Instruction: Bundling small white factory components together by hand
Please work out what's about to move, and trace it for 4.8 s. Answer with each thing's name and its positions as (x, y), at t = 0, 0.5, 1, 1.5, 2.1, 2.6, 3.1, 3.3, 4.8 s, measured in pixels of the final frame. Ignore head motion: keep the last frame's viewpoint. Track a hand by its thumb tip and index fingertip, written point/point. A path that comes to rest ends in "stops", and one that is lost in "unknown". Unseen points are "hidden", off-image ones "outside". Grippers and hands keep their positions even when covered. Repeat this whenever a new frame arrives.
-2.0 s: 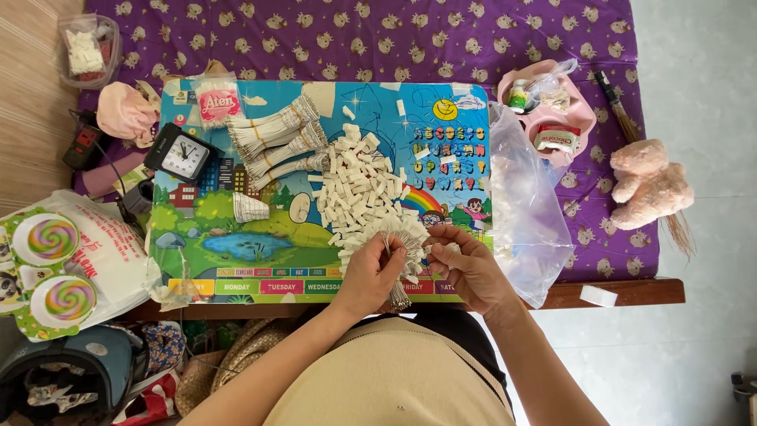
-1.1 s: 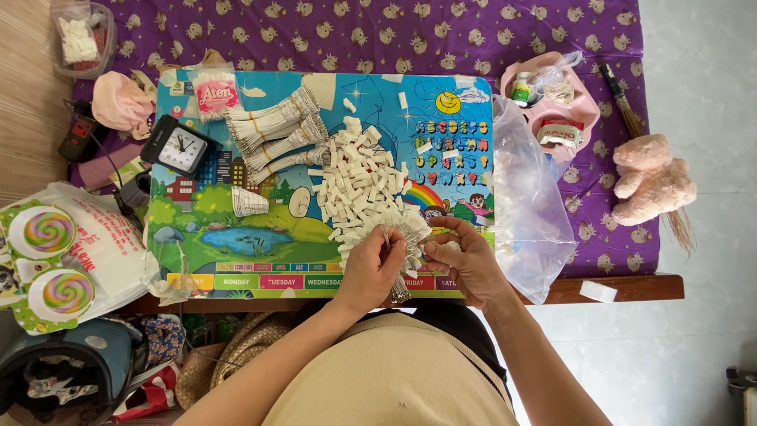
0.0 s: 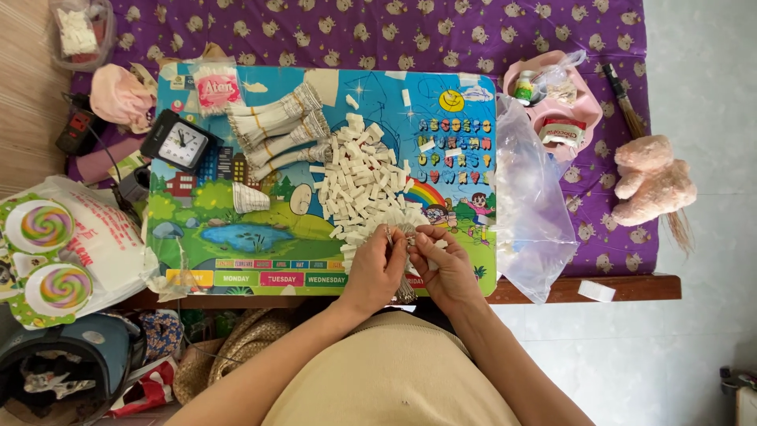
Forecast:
left hand: (401, 240)/(403, 248) (402, 244)/(402, 246) (418, 250)/(412, 250) (416, 248)/(411, 247) (411, 243)/(407, 243) (411, 240)/(408, 239) (401, 242)/(412, 226) (408, 246)/(412, 237) (409, 241)/(410, 245)
right hand: (421, 236)/(419, 229) (465, 234)/(454, 221) (444, 223)/(435, 239) (429, 218)/(430, 241) (426, 216)/(435, 236) (414, 217)/(424, 237) (466, 231)/(464, 214) (455, 234)/(454, 216) (429, 237)/(429, 243)

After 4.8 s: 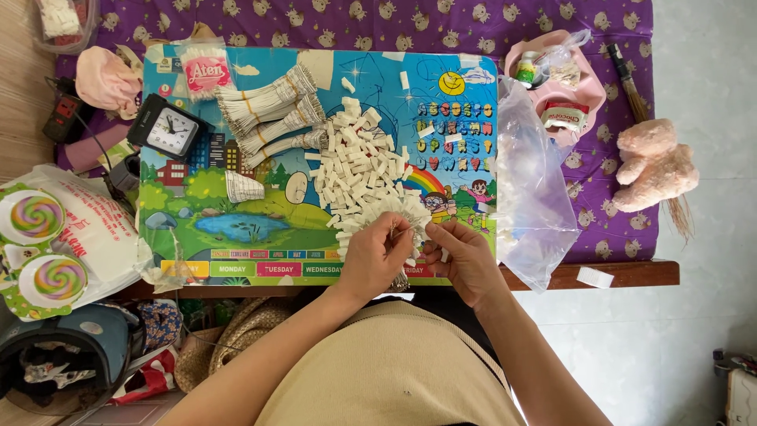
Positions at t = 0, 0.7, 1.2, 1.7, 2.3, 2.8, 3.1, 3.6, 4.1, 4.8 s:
left hand: (409, 232)/(410, 235) (411, 241)/(411, 241) (414, 240)/(413, 236) (424, 252)/(418, 249) (424, 255)/(416, 254) (419, 254)/(412, 254) (404, 245)/(398, 247) (403, 239)/(400, 240) (415, 242)/(408, 241) (418, 241)/(410, 242)
right hand: (429, 227)/(429, 233) (425, 219)/(417, 227) (458, 238)/(456, 207) (443, 232)/(439, 228) (443, 238)/(445, 233) (438, 219)/(439, 224) (456, 226)/(457, 213) (476, 217)/(484, 201) (463, 218)/(472, 205) (435, 244)/(443, 212)

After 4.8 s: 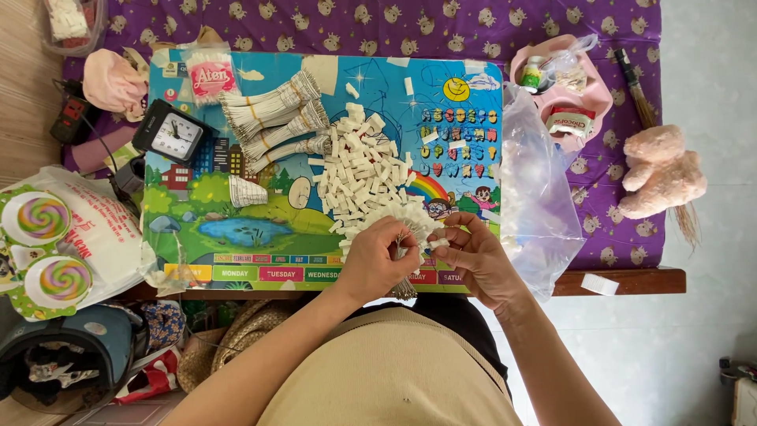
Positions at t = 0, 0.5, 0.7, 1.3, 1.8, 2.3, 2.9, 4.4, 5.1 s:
left hand: (419, 249)/(411, 250) (418, 246)/(412, 248) (404, 240)/(411, 229) (404, 239)/(405, 235) (429, 244)/(428, 243) (426, 248)/(421, 252) (427, 241)/(422, 244) (429, 252)/(420, 259) (422, 233)/(421, 237)
right hand: (437, 252)/(445, 220) (425, 246)/(431, 227) (457, 174)/(450, 158) (449, 156)/(432, 153) (468, 231)/(453, 224) (462, 236)/(441, 231) (446, 235)/(430, 233) (456, 247)/(452, 225) (449, 241)/(449, 225)

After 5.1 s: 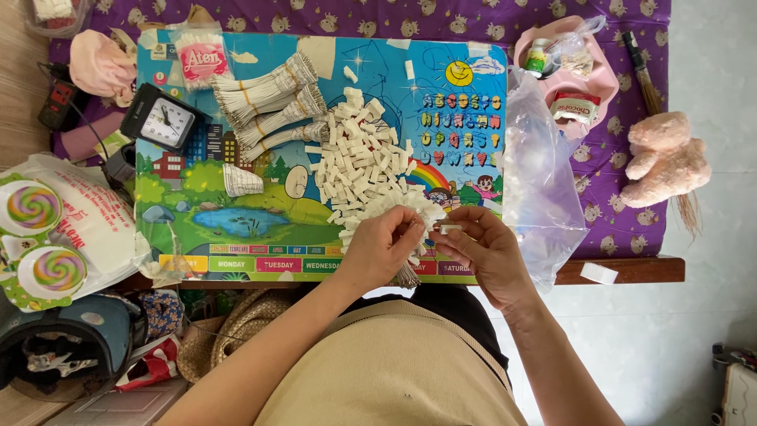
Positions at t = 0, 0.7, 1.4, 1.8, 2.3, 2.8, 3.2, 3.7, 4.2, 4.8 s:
wire bundle tipped with white connectors: (407, 230) (407, 232) (404, 233) (402, 230) (408, 232) (407, 235) (406, 235) (390, 237) (421, 240) outside
printed paper wrapper band: (312, 131) (312, 131) (312, 131) (312, 131) (312, 131) (312, 131) (312, 131) (312, 131) (312, 132) (294, 103)
left hand: (423, 225)/(422, 229) (426, 231)/(423, 232) (405, 229)/(411, 220) (413, 224)/(410, 218) (415, 228)/(415, 224) (416, 232)/(417, 232) (417, 229)/(413, 230) (357, 165)/(358, 164) (301, 141)/(299, 129) (294, 123)/(288, 109)
right hand: (451, 233)/(451, 216) (441, 234)/(440, 215) (412, 183)/(413, 170) (435, 167)/(436, 164) (433, 212)/(424, 208) (425, 221)/(417, 219) (421, 219)/(416, 216) (424, 207)/(436, 192) (440, 234)/(437, 226) outside

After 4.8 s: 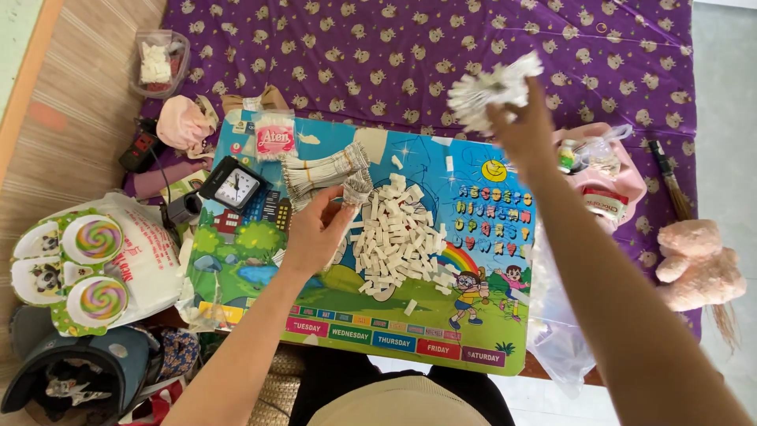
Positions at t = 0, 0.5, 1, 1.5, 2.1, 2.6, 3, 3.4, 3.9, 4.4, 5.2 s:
wire bundle tipped with white connectors: (496, 95) (467, 121) stops
bundle of white wires with bare metal tips: (343, 215) (431, 273) (435, 308) (453, 331) (477, 320) (446, 320) (450, 307) (412, 305) (365, 318) (377, 316) (381, 313)
printed paper wrapper band: (355, 193) (425, 232) (419, 266) (414, 300) (456, 280) (429, 288) (305, 248) (281, 238) stops
handful of small white connectors: hidden hidden hidden hidden hidden hidden hidden hidden hidden (428, 262) (452, 241)
left hand: (352, 209)/(348, 195) (416, 242)/(415, 239) (413, 274)/(414, 278) (384, 260)/(390, 265) (305, 247)/(309, 235) (425, 310)/(430, 278) (325, 265)/(318, 262) (375, 290)/(377, 272) (366, 286)/(385, 290) (395, 305)/(396, 312) (400, 301)/(400, 319)
right hand: (486, 115)/(516, 92) (426, 258)/(424, 238) (428, 282)/(417, 265) (445, 316)/(419, 304) (476, 311)/(462, 283) (434, 308)/(435, 296) (447, 292)/(433, 289) (409, 306)/(396, 295) (415, 290)/(449, 245) (411, 272)/(422, 257) (457, 224)/(445, 220)

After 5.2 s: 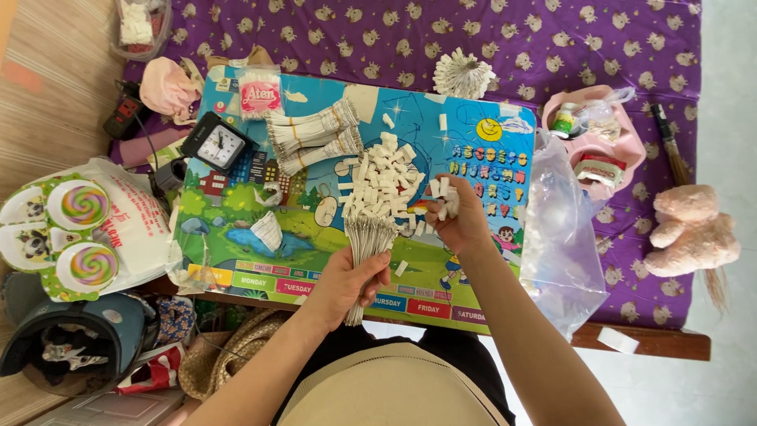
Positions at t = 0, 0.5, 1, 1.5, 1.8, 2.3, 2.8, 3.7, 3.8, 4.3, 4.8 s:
bundle of white wires with bare metal tips: (365, 263) (392, 250) (391, 255) (390, 258) (390, 261) (392, 258) (395, 258) (400, 256) (402, 256) stops
handful of small white connectors: (444, 199) (449, 259) (446, 277) (447, 271) (455, 272) (453, 276) (444, 275) (460, 266) stops
left hand: (388, 255)/(387, 273) (410, 261)/(407, 266) (412, 261)/(414, 254) (422, 274)/(416, 271) (419, 275)/(415, 279) (412, 271)/(405, 289) (421, 263)/(426, 262) (423, 272)/(417, 278) (424, 273)/(417, 278) (415, 265)/(410, 282) (419, 259)/(418, 276)
right hand: (448, 180)/(437, 178) (443, 247)/(435, 237) (434, 261)/(426, 254) (445, 257)/(435, 238) (452, 260)/(442, 236) (448, 264)/(444, 241) (436, 265)/(434, 242) (454, 243)/(446, 238) (454, 244)/(444, 242) (450, 245)/(446, 245) (437, 249)/(440, 249)

